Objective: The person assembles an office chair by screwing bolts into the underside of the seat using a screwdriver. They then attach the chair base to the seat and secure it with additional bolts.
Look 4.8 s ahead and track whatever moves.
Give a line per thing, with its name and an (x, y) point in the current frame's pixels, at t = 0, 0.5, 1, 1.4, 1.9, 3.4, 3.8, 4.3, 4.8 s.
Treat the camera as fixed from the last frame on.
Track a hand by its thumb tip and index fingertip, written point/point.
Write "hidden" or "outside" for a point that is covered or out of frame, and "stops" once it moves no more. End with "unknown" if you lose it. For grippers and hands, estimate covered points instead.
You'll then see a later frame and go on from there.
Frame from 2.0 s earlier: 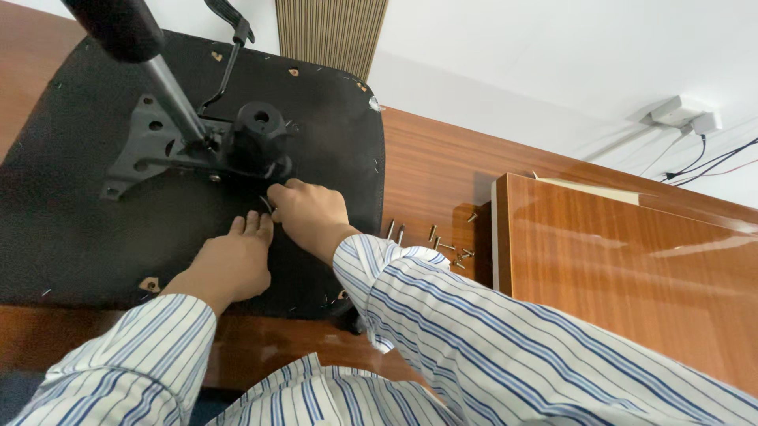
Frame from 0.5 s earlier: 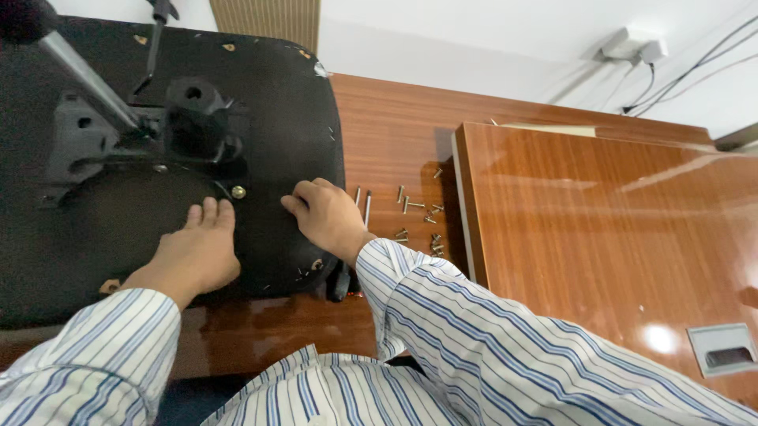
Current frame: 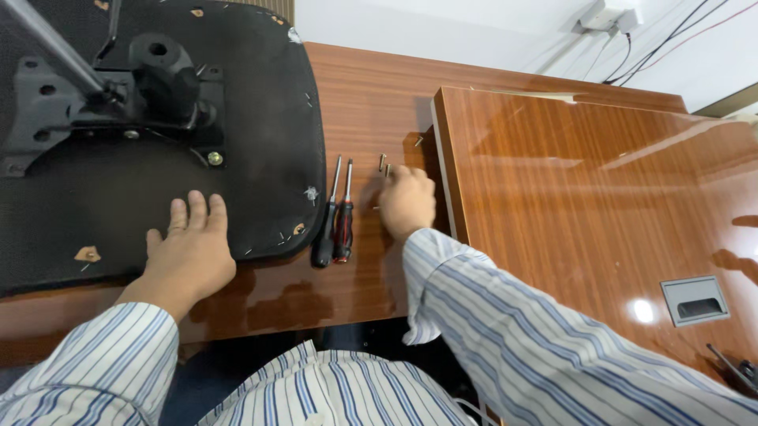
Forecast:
black office chair seat with base attached: (118, 136) (118, 136) (118, 136) (118, 136) (118, 136) (71, 141) (33, 158) outside outside
brass bolt: hidden hidden hidden (173, 260) outside hidden hidden outside outside
left hand: (210, 250)/(213, 196) (218, 268)/(221, 208) (221, 270)/(219, 218) (150, 258)/(172, 261) outside/(3, 306) outside outside outside outside/(5, 186)
right hand: (385, 181)/(390, 174) (409, 211)/(408, 199) (367, 199)/(374, 195) (185, 259)/(192, 247) outside outside outside outside/(7, 194) outside

